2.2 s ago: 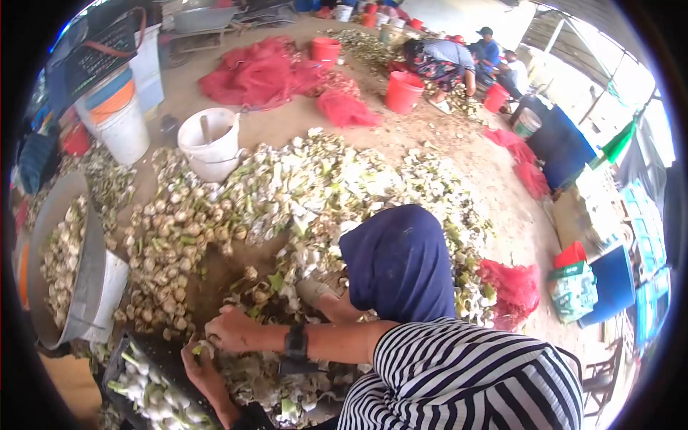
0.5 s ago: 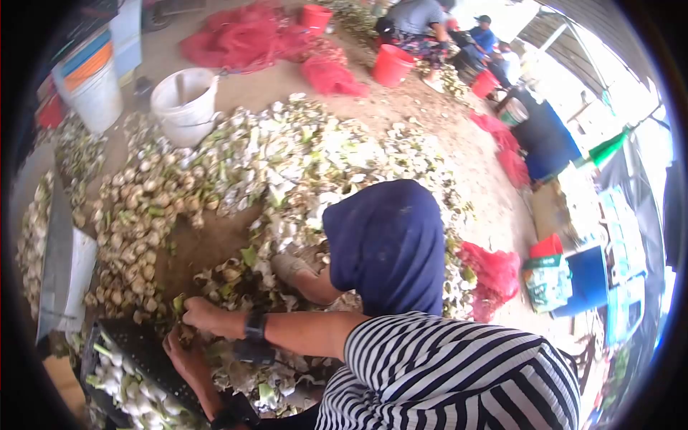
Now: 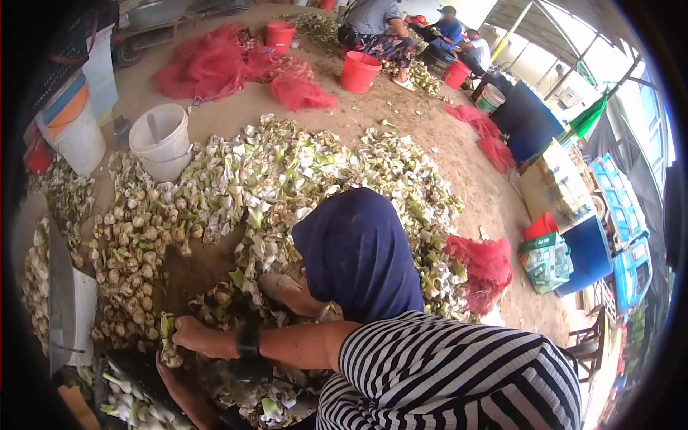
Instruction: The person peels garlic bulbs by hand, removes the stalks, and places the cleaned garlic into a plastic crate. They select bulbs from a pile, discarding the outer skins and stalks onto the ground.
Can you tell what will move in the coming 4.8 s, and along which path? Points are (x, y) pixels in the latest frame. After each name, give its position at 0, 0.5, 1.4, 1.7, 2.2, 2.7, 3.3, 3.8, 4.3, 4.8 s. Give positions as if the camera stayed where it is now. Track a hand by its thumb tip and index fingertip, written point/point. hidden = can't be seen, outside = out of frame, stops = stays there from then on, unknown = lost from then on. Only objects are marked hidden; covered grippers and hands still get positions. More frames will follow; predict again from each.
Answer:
garlic bulb: (171, 353) (166, 347) (179, 354) (170, 359) (169, 365) (164, 361) (166, 362) (163, 361) (154, 413) hidden
left hand: (177, 360)/(165, 348) (164, 357)/(152, 350) (163, 360)/(166, 357) (160, 366)/(165, 360) (163, 364)/(168, 358) (159, 364)/(165, 365) (153, 369)/(157, 363) (153, 365)/(150, 363) (140, 403)/(137, 393) (165, 354)/(173, 349)
right hand: (173, 339)/(179, 340) (170, 344)/(163, 341) (204, 349)/(201, 346) (187, 350)/(183, 342) (168, 359)/(161, 354) (169, 356)/(168, 349) (199, 337)/(200, 333) (165, 351)/(173, 350) (198, 318)/(194, 314) (196, 258)/(199, 256)

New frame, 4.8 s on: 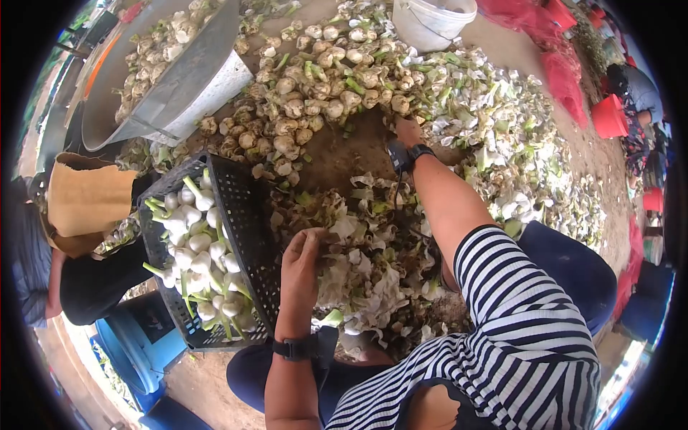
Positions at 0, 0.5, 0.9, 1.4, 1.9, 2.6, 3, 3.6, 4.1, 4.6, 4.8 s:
garlic bulb: (402, 121) (318, 229) (313, 223) (308, 224) (324, 228) (200, 250) (161, 265) stops
garlic bulb: hidden (380, 141) (380, 141) (380, 141) (380, 141) (380, 141) (380, 141) (321, 228) (300, 228) (300, 232) (315, 239)
left hand: (312, 232)/(325, 231) (322, 243)/(308, 225) (291, 237)/(295, 220) (281, 242)/(298, 226) (308, 241)/(303, 236) (214, 269)/(230, 245) (281, 234)/(302, 229) (324, 249)/(311, 230) (280, 239)/(286, 223) (272, 231)/(291, 228) (302, 241)/(297, 233)
right hand: (389, 136)/(394, 137) (331, 221)/(324, 220) (333, 222)/(319, 217) (322, 231)/(311, 221) (327, 216)/(333, 214) (368, 200)/(362, 199) (383, 147)/(380, 148) (326, 222)/(323, 226) (318, 227)/(308, 221) (320, 234)/(314, 225) (326, 227)/(325, 215)

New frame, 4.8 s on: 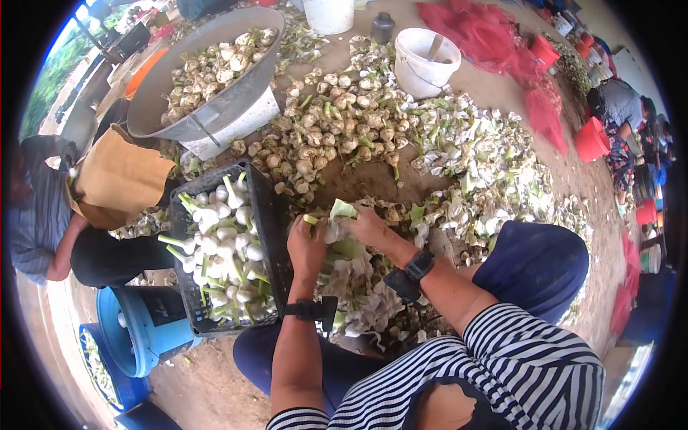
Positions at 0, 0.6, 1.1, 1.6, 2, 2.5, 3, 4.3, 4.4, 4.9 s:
garlic bulb: (329, 231) (306, 221) (270, 229) hidden hidden hidden hidden hidden hidden hidden
garlic bulb: (392, 159) (392, 159) (392, 159) (388, 161) (329, 228) (321, 219) (313, 217) (287, 218) (248, 232) hidden
left hand: (322, 221)/(318, 217) (286, 217)/(298, 219) (266, 222)/(278, 218) (323, 216)/(335, 218) (336, 233)/(326, 219) (329, 227)/(319, 212) (307, 214)/(309, 204) (272, 222)/(280, 213) (251, 236)/(259, 223) (318, 219)/(328, 218)
right hand: (339, 217)/(339, 210) (349, 229)/(338, 208) (363, 194)/(360, 185) (389, 173)/(394, 173) (344, 216)/(342, 212) (332, 209)/(324, 200) (328, 203)/(321, 199) (359, 228)/(352, 223) (362, 228)/(358, 221) (362, 163)/(357, 157)

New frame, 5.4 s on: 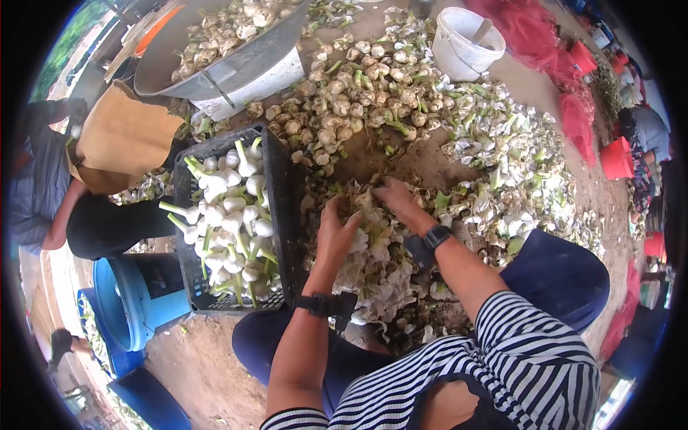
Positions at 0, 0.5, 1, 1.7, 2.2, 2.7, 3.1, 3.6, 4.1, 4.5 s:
garlic bulb: (360, 201) (353, 208) (351, 203) (356, 215) (308, 198) hidden hidden hidden hidden hidden
garlic bulb: hidden hidden hidden hidden hidden (416, 118) (366, 187) (358, 210) (352, 200) (350, 205)
left hand: (356, 213)/(343, 201) (361, 215)/(348, 198) (351, 204)/(344, 184) (347, 205)/(343, 200) (288, 200)/(297, 193) (301, 196)/(325, 191) (352, 209)/(342, 196) (364, 219)/(354, 200) (347, 200)/(347, 189) (332, 195)/(336, 196)
right hand: (375, 189)/(372, 187) (366, 197)/(364, 198) (367, 196)/(358, 191) (368, 199)/(371, 188) (385, 211)/(377, 198) (406, 133)/(412, 119) (378, 174)/(375, 166) (371, 201)/(371, 200) (371, 196)/(363, 189) (372, 201)/(366, 196)

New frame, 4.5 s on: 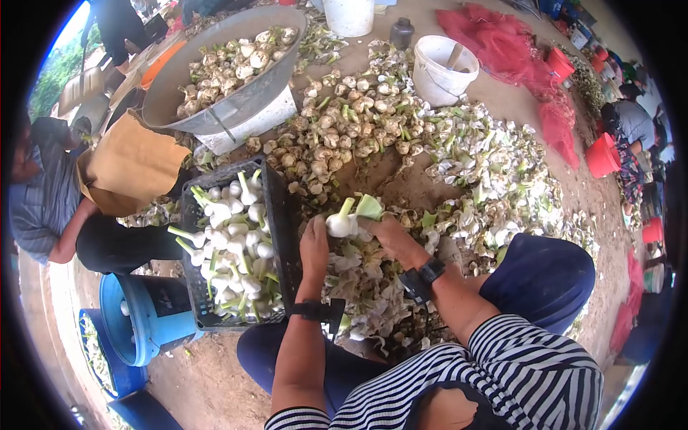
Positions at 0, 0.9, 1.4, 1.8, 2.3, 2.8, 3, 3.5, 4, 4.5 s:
garlic bulb: (341, 225) (239, 233) hidden hidden hidden hidden hidden hidden hidden hidden
garlic bulb: hidden hidden (408, 157) (349, 223) (339, 221) (332, 218) (336, 221) (351, 220) (344, 225) (328, 226)
left hand: (324, 215)/(328, 218) (248, 241)/(265, 221) (331, 217)/(339, 216) (350, 232)/(336, 219) (325, 218)/(330, 212) (323, 213)/(331, 210) (324, 215)/(326, 216) (348, 228)/(350, 212) (346, 234)/(344, 225) (316, 216)/(322, 213)
right hand: (359, 220)/(354, 216) (379, 221)/(375, 213) (407, 172)/(408, 172) (359, 216)/(359, 217) (354, 216)/(346, 213) (347, 216)/(343, 215) (351, 216)/(348, 214) (367, 215)/(367, 204) (360, 220)/(358, 215) (362, 253)/(360, 246)

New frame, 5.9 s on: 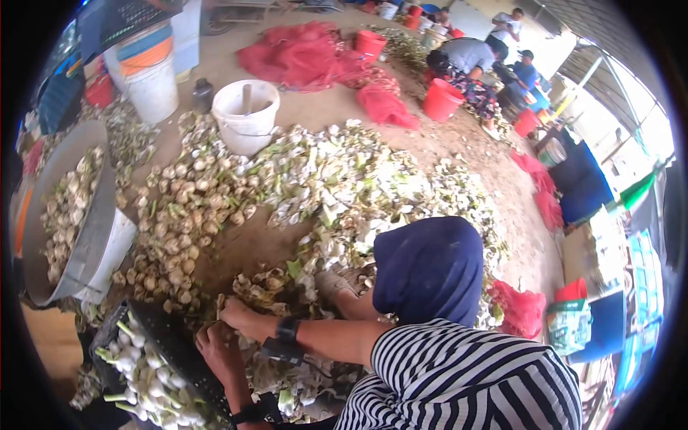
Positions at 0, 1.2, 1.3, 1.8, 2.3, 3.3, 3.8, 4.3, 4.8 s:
garlic bulb: (218, 326) (212, 315) (210, 318) (221, 320) (201, 330) (133, 343) (139, 339) stops
garlic bulb: hidden hidden hidden hidden hidden hidden hidden (193, 305) (200, 333)
left hand: (230, 337)/(217, 326) (207, 331)/(196, 318) (202, 331)/(194, 320) (210, 332)/(204, 329) (181, 342)/(185, 335) (145, 384)/(143, 368) (166, 343)/(169, 335) (201, 332)/(200, 326) (208, 337)/(191, 331)
right hand: (219, 314)/(214, 314) (217, 318)/(207, 313) (211, 318)/(205, 317) (223, 321)/(222, 317) (224, 330)/(217, 328) (211, 300)/(203, 294) (183, 303)/(185, 292) (198, 307)/(186, 298) (202, 321)/(191, 307)

